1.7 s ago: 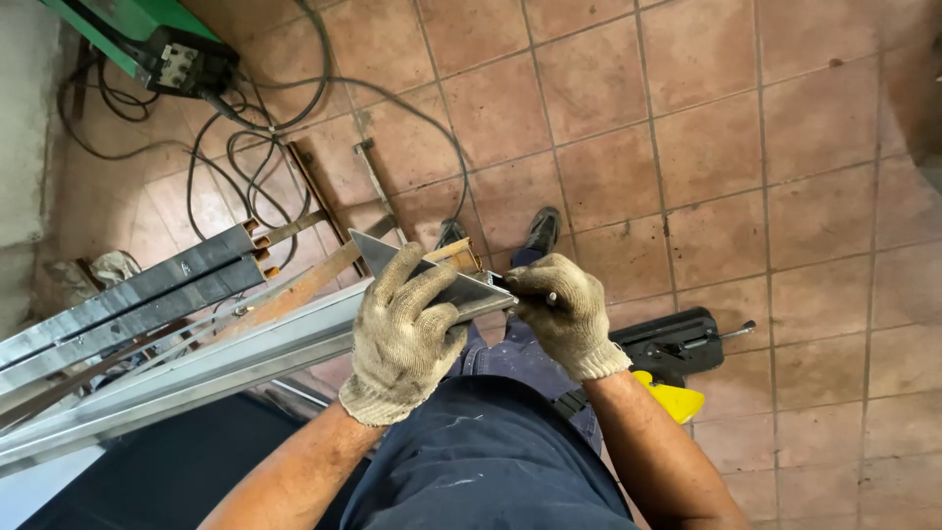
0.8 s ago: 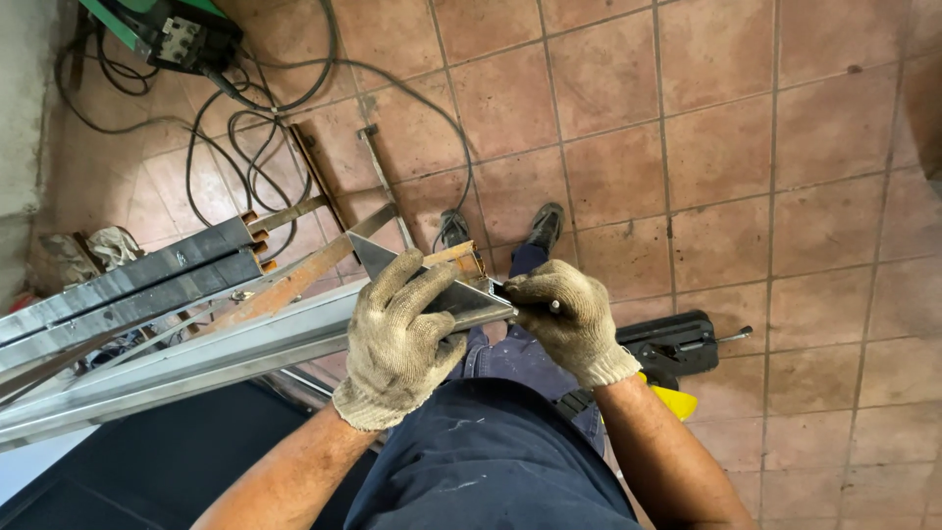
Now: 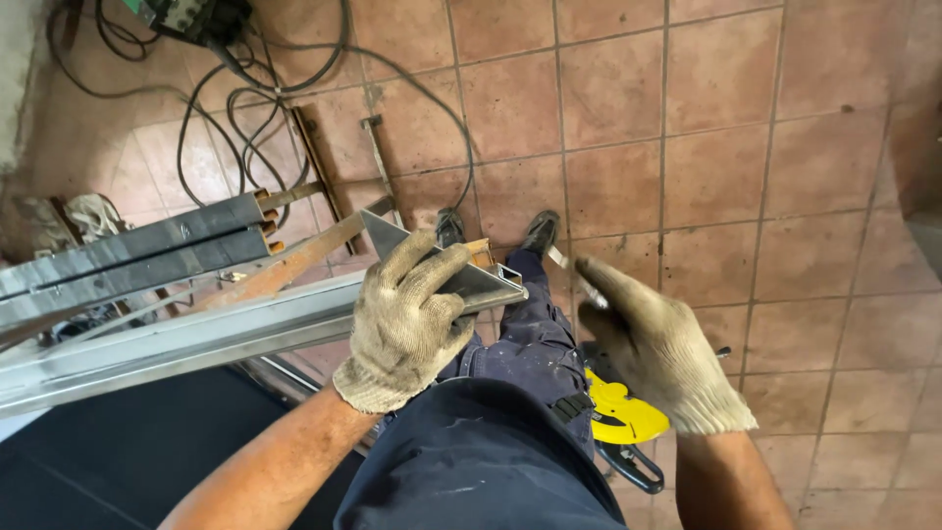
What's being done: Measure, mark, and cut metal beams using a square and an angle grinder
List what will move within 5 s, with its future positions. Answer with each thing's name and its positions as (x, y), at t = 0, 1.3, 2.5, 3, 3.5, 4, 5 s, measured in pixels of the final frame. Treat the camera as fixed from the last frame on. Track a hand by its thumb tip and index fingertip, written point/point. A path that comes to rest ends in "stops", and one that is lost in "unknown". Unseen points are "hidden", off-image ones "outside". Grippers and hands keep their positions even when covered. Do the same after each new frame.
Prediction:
triangular metal speed square: (449, 274) (450, 288) (450, 291) (455, 291) (451, 292) (459, 304) (189, 260)
scriber with red cap: (577, 277) (535, 302) (597, 335) (599, 351) (635, 366) (649, 334) (281, 330)
left hand: (476, 301)/(464, 301) (452, 318)/(447, 330) (444, 322)/(445, 336) (452, 322)/(449, 325) (446, 321)/(453, 338) (472, 345)/(445, 345) (194, 304)/(164, 320)
right hand: (584, 309)/(583, 258) (526, 324)/(535, 284) (559, 342)/(562, 304) (539, 360)/(543, 336) (578, 366)/(582, 362) (599, 318)/(589, 313) (279, 372)/(261, 339)

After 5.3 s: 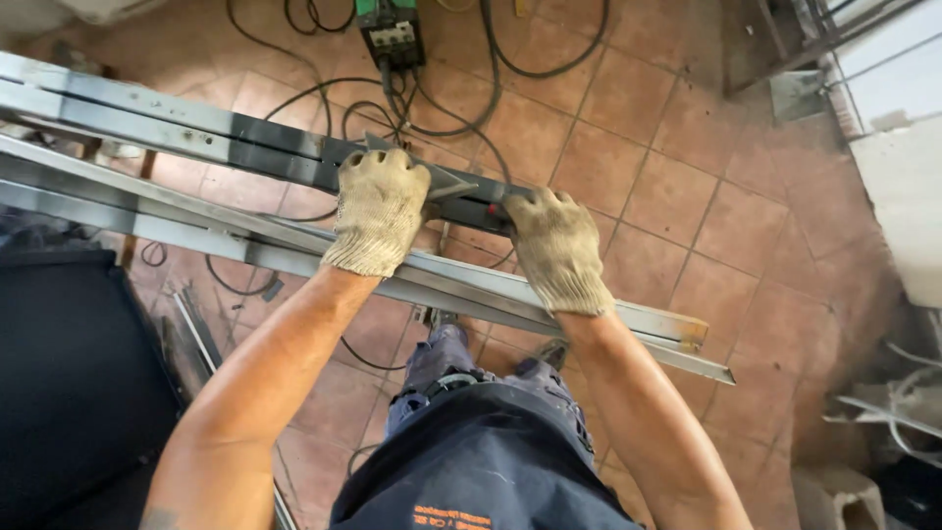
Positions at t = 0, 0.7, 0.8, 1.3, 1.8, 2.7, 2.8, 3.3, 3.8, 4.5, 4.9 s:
triangular metal speed square: (430, 177) (394, 177) (394, 177) (394, 177) (394, 177) (394, 177) (394, 177) (418, 172) (601, 320) (671, 353) (662, 344)
scriber with red cap: (497, 212) (508, 213) (508, 213) (508, 213) (508, 213) (508, 213) (508, 213) (508, 213) (671, 362) (794, 457) (758, 431)
long gray steel profile beam: (316, 258) (428, 296) (439, 296) (438, 299) (433, 304) (407, 286) (405, 277) (376, 286) stops
left hand: (430, 199)/(397, 163) (597, 360)/(613, 332) (603, 363)/(622, 333) (602, 350)/(626, 338) (616, 362)/(648, 336) (621, 367)/(653, 333) (630, 371)/(668, 339) (456, 215)/(441, 189) (575, 355)/(565, 322) (662, 397)/(673, 384) (651, 387)/(687, 362)
right hand: (510, 229)/(512, 213) (640, 416)/(647, 405) (656, 432)/(668, 420) (701, 387)/(715, 364) (703, 392)/(712, 361) (674, 437)/(708, 389) (655, 429)/(686, 389) (543, 268)/(550, 238) (631, 378)/(630, 350) (767, 441)/(756, 406) (743, 406)/(750, 381)

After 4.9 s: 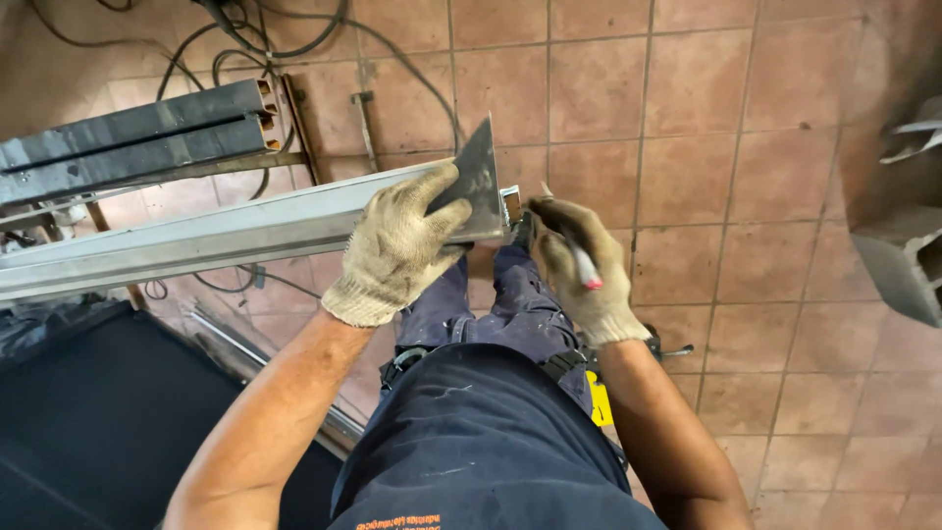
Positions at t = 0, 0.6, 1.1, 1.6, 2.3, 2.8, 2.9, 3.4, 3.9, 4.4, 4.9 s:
scriber with red cap: (577, 253) (553, 277) (567, 255) (564, 236) (563, 246) (590, 288) (586, 260) (562, 254) (565, 253) (583, 312) (633, 258)
left hand: (458, 251)/(468, 207) (461, 242)/(456, 221) (461, 222)/(468, 206) (465, 204)/(465, 179) (459, 205)/(463, 198) (462, 211)/(469, 207) (462, 201)/(469, 197) (462, 212)/(467, 201) (463, 216)/(469, 202) (457, 215)/(468, 199) (466, 247)/(455, 222)
right hand: (538, 234)/(540, 198) (517, 251)/(514, 212) (546, 234)/(553, 219) (552, 224)/(540, 205) (505, 244)/(528, 209) (542, 257)/(538, 252) (540, 232)/(538, 220) (529, 224)/(530, 214) (536, 225)/(535, 215) (542, 280)/(535, 266) (599, 234)/(607, 203)

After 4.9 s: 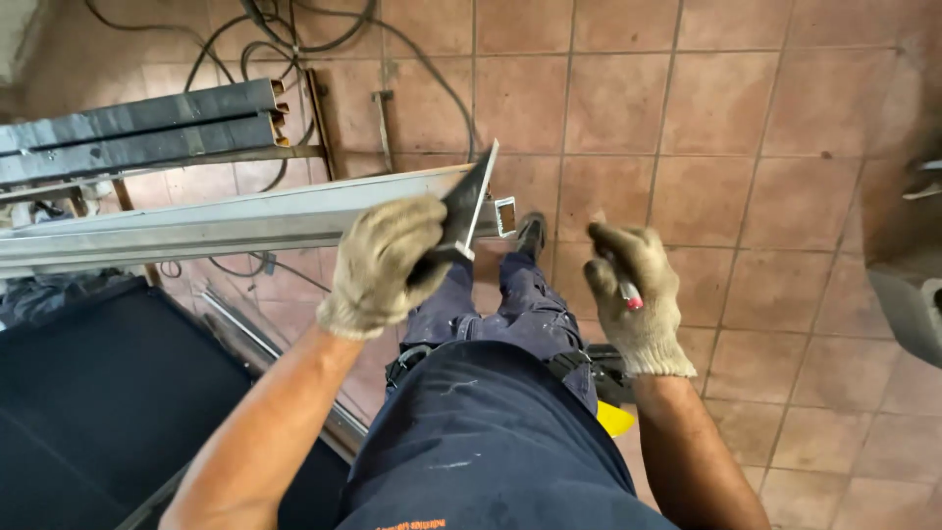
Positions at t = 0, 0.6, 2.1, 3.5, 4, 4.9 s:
triangular metal speed square: (462, 213) (430, 294) (449, 260) (428, 176) (435, 194) (435, 224)
scriber with red cap: (621, 280) (522, 312) (550, 333) (541, 227) (535, 254) (549, 259)
long gray steel profile beam: (250, 236) (174, 246) (106, 288) (269, 217) (279, 216) (298, 228)
left hand: (456, 256)/(446, 231) (331, 252)/(304, 204) (297, 290)/(403, 230) (461, 196)/(452, 209) (450, 217)/(447, 226) (437, 245)/(431, 250)
right hand: (589, 254)/(599, 224) (474, 299)/(475, 280) (500, 293)/(512, 261) (505, 216)/(507, 209) (532, 257)/(510, 229) (531, 258)/(509, 238)

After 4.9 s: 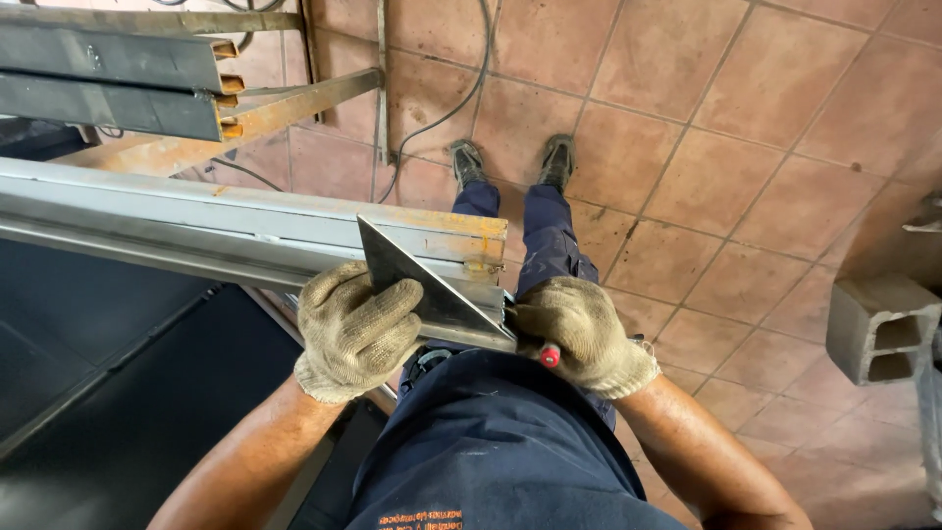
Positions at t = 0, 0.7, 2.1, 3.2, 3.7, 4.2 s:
triangular metal speed square: (424, 291) (423, 291) (420, 276) (412, 274) (416, 280) (419, 282)
scriber with red cap: (546, 350) (548, 350) (647, 371) (596, 377) (599, 383) (637, 414)
long gray steel profile beam: (250, 265) (247, 263) (194, 273) stops
left hand: (422, 322)/(414, 324) (426, 320)/(418, 319) (435, 307)/(429, 308) (440, 314)/(429, 307) (436, 309)/(425, 310) (438, 304)/(424, 313)
right hand: (526, 354)/(506, 300) (528, 346)/(504, 309) (582, 354)/(568, 335) (550, 348)/(562, 331) (557, 348)/(561, 331) (575, 379)/(589, 377)

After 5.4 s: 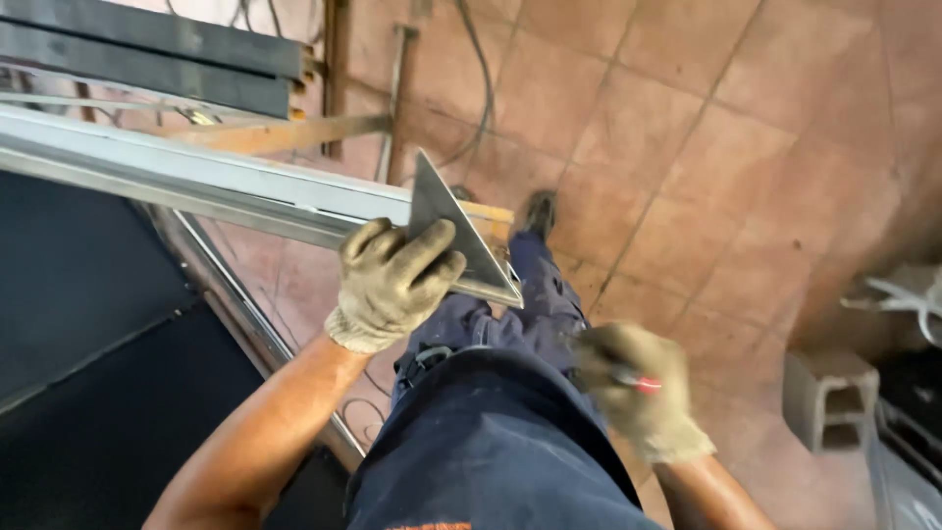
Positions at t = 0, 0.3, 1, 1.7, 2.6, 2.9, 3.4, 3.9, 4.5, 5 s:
triangular metal speed square: (449, 238) (448, 252) (299, 268) (41, 74) (92, 47) (107, 40) (95, 33) (95, 33) hidden hidden
scriber with red cap: (633, 380) (651, 343) (577, 319) (203, 122) (237, 62) (215, 59) (231, 59) (231, 59) hidden hidden
left hand: (449, 243)/(455, 264) (453, 280)/(450, 268) (302, 303)/(303, 282) (14, 27)/(20, 33) outside (101, 8)/outside (97, 231)/(105, 188) (760, 333)/(780, 293) outside unknown
right hand: (588, 352)/(577, 346) (609, 314)/(610, 308) (527, 376)/(532, 310) (144, 143)/(131, 123) (211, 84)/(215, 63) (190, 85)/(168, 49) (250, 252)/(250, 234) (729, 307)/(740, 291) outside unknown

